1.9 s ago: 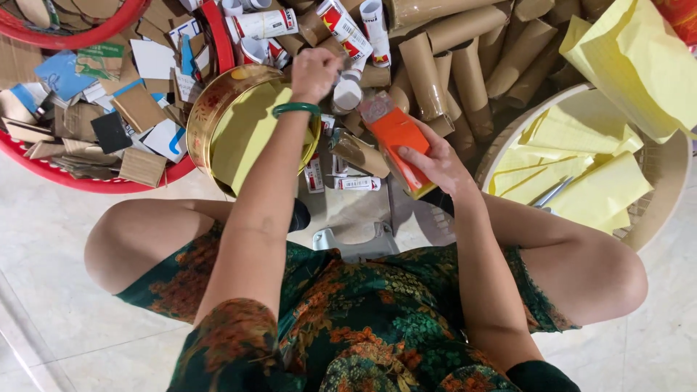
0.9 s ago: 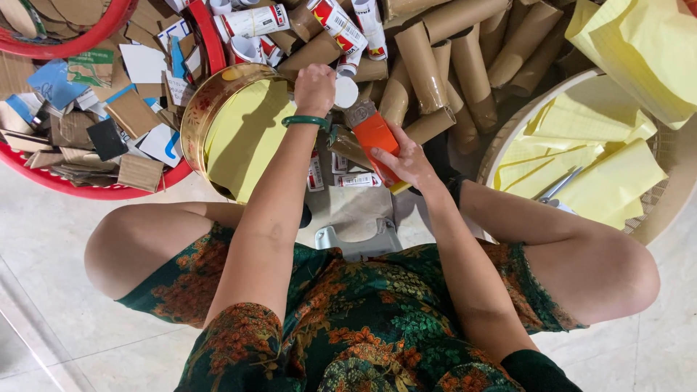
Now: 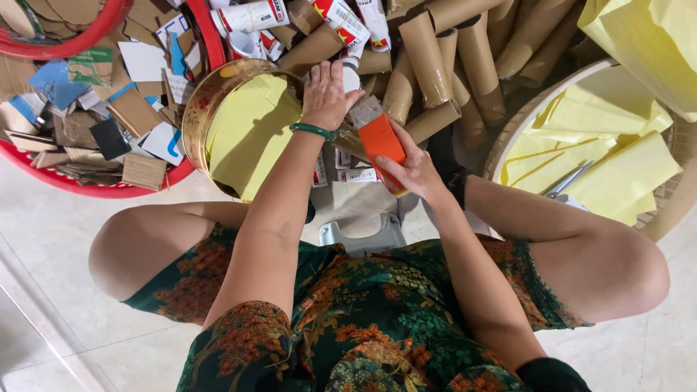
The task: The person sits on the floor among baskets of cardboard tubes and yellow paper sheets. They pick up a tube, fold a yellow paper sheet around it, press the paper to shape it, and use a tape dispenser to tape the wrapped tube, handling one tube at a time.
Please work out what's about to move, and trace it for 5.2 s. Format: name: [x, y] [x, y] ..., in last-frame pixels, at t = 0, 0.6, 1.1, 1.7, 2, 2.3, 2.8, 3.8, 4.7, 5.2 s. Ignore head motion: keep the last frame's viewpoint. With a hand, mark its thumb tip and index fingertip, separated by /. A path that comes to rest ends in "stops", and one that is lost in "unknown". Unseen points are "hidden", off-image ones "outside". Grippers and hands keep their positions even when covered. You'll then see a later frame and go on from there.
orange tape dispenser: [382, 146] [382, 148] [387, 131] [367, 133] [370, 135] [366, 135] [376, 125] [409, 131] [375, 130] [370, 135]
capped cardboard tube with white label: [348, 83] [348, 83] [348, 83] [348, 83] [348, 83] [348, 83] [348, 83] [348, 83] [341, 90] [337, 93]
left hand: [360, 92]/[338, 62] [354, 87]/[337, 63] [347, 104]/[342, 63] [330, 107]/[344, 73] [331, 102]/[349, 77] [327, 95]/[351, 71] [327, 86]/[332, 48] [308, 72]/[309, 82] [353, 95]/[346, 84] [341, 86]/[340, 79]
right hand: [379, 158]/[393, 120] [374, 152]/[388, 121] [361, 147]/[378, 109] [367, 145]/[380, 107] [366, 148]/[380, 107] [366, 145]/[378, 106] [389, 143]/[393, 99] [410, 147]/[409, 104] [365, 148]/[375, 105] [343, 162]/[357, 117]

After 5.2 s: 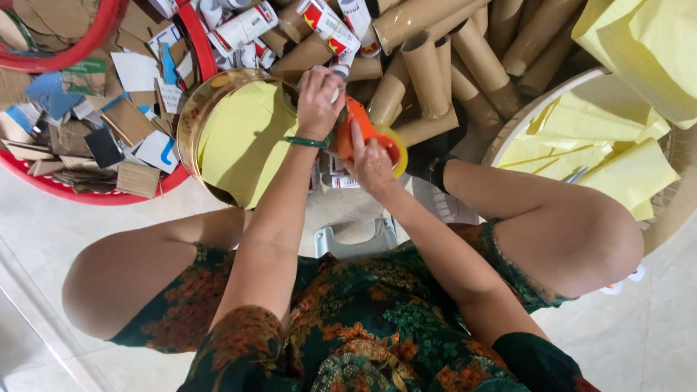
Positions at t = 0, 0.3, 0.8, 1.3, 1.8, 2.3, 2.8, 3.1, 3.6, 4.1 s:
orange tape dispenser: [368, 139] [363, 151] [351, 211] stops
capped cardboard tube with white label: [335, 98] [322, 97] [342, 77] [360, 93] [339, 76] [322, 69] [342, 94] [334, 75] [347, 71] [350, 69]
left hand: [342, 92]/[340, 85] [322, 77]/[320, 74] [343, 44]/[333, 29] [331, 59]/[346, 4] [335, 38]/outside [309, 25]/outside [316, 48]/[342, 21] [333, 43]/[306, 2] [285, 22]/[307, 36] [317, 40]/[323, 25]
right hand: [343, 167]/[357, 123] [338, 174]/[354, 127] [338, 120]/[362, 70] [367, 128]/[351, 106] [340, 133]/[346, 87] [339, 132]/[331, 83] [371, 140]/[332, 123] [338, 139]/[347, 84] [361, 111]/[379, 60] [413, 67]/[393, 69]

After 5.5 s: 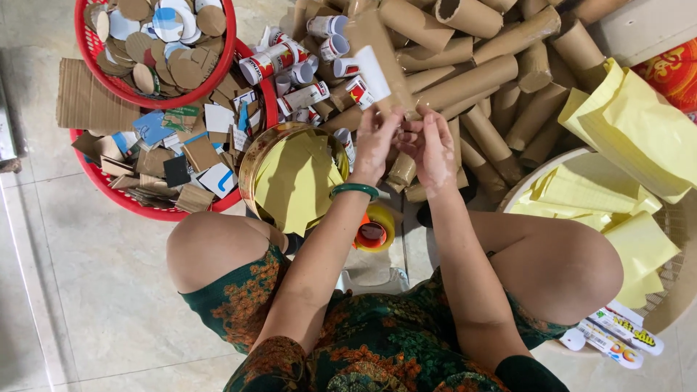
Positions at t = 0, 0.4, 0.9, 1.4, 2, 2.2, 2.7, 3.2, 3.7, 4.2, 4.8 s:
capped cardboard tube with white label: [379, 65] [107, 166] [180, 354] stops
plain brown cardboard tube: [416, 24] [416, 24] [416, 24] [416, 24] [416, 24] [404, 35] [387, 108] [343, 120] [348, 110] [353, 93] [353, 93]
rolled bundle of red and white printed stickers: [360, 93] [360, 93] [360, 93] [360, 93] [360, 93] [360, 93] [360, 93] [364, 83] [379, 78] [379, 100] [412, 117]
left hand: [400, 111]/[394, 102] [318, 86]/[268, 56] [373, 114]/[364, 103] [357, 122]/[350, 113] [352, 128]/[348, 120] [348, 127]/[344, 118] [312, 101]/[315, 93] [358, 125]/[331, 118] [356, 118]/[332, 94] [372, 104]/[377, 97] [407, 118]/[398, 109]
right hand: [429, 116]/[421, 110] [453, 111]/[443, 106] [443, 122]/[439, 120] [418, 118]/[415, 115] [438, 58]/[444, 49] [432, 61]/[438, 54] [423, 69]/[425, 82] [376, 96]/[378, 83] [377, 105]/[390, 79] [387, 119]/[389, 104] [415, 122]/[423, 117]

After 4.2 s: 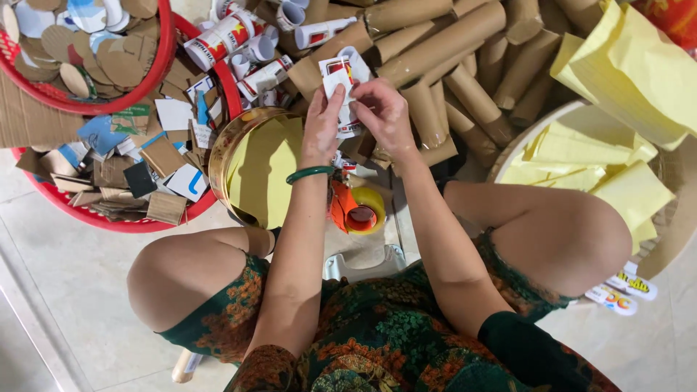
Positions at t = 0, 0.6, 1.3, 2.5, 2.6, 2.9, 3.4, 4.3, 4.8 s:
rolled bundle of red and white printed stickers: [340, 89] [369, 103] [379, 124] [354, 101] [354, 100] [350, 99] [349, 102] [318, 92] [308, 90]
white barcode paper slip: hidden hidden hidden hidden hidden hidden hidden [326, 112] [315, 98]
left hand: [338, 89]/[344, 80] [377, 100]/[368, 91] [389, 121]/[387, 112] [359, 92]/[363, 92] [360, 93]/[363, 90] [351, 83]/[361, 83] [342, 80]/[355, 85] [321, 73]/[327, 74] [303, 67]/[311, 67]
right hand: [355, 105]/[355, 89] [385, 106]/[392, 100] [409, 94]/[419, 88] [415, 86]/[430, 69] [412, 87]/[430, 65] [408, 86]/[415, 75] [408, 85]/[409, 76] [363, 123]/[362, 110] [333, 149]/[333, 146]

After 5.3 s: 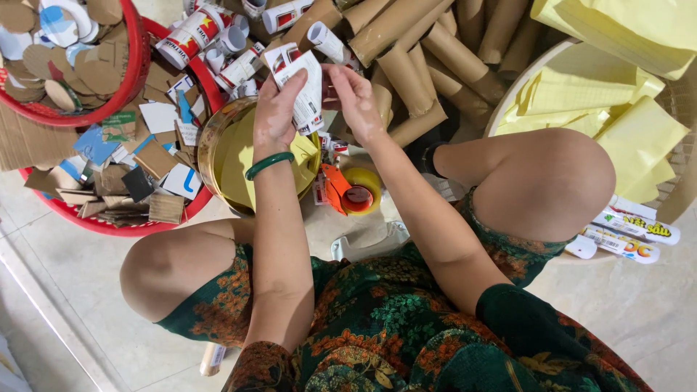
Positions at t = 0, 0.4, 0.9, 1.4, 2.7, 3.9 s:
rolled bundle of red and white printed stickers: [297, 87] [288, 84] [246, 101] [273, 106] [266, 93] [210, 95]
white barcode paper slip: [307, 93] [313, 97] [364, 50] [355, 12] stops
left hand: [300, 72]/[299, 61] [302, 75]/[293, 61] [242, 82]/[237, 81] [274, 96]/[266, 86] [272, 86]/[263, 78] [214, 87]/[199, 70]
right hand: [329, 76]/[317, 72] [323, 87]/[325, 84] [382, 53]/[382, 54] [369, 56]/[369, 48] [339, 76]/[335, 74] [263, 142]/[256, 124]

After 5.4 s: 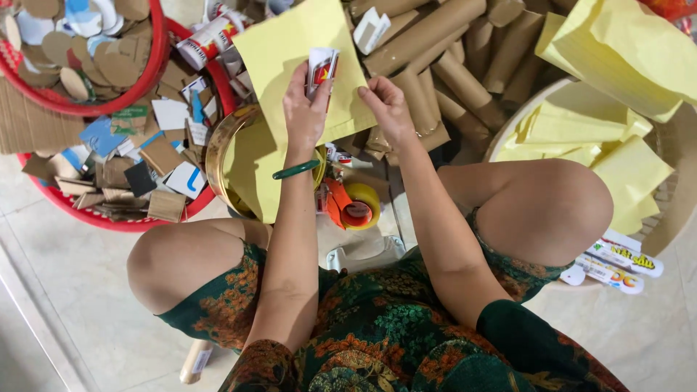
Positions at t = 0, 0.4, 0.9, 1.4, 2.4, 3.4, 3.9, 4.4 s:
rolled bundle of red and white printed stickers: [321, 76] [338, 85] [355, 59] [376, 53] [422, 47] hidden hidden hidden
yellow paper sheet: [305, 71] [346, 73] [328, 52] [365, 48] [410, 39] [390, 45] [397, 38] [399, 68]
left hand: [326, 79]/[306, 61] [339, 79]/[328, 61] [345, 84]/[345, 61] [361, 82]/[360, 81] [399, 91]/[392, 72] [375, 83]/[369, 58] [370, 78]/[370, 50] [368, 77]/[349, 45]
right hand: [361, 89]/[362, 92] [386, 71]/[358, 67] [355, 85]/[348, 68] [362, 78]/[362, 61] [408, 60]/[401, 47] [388, 66]/[383, 39] [375, 72]/[373, 50] [379, 68]/[384, 39]

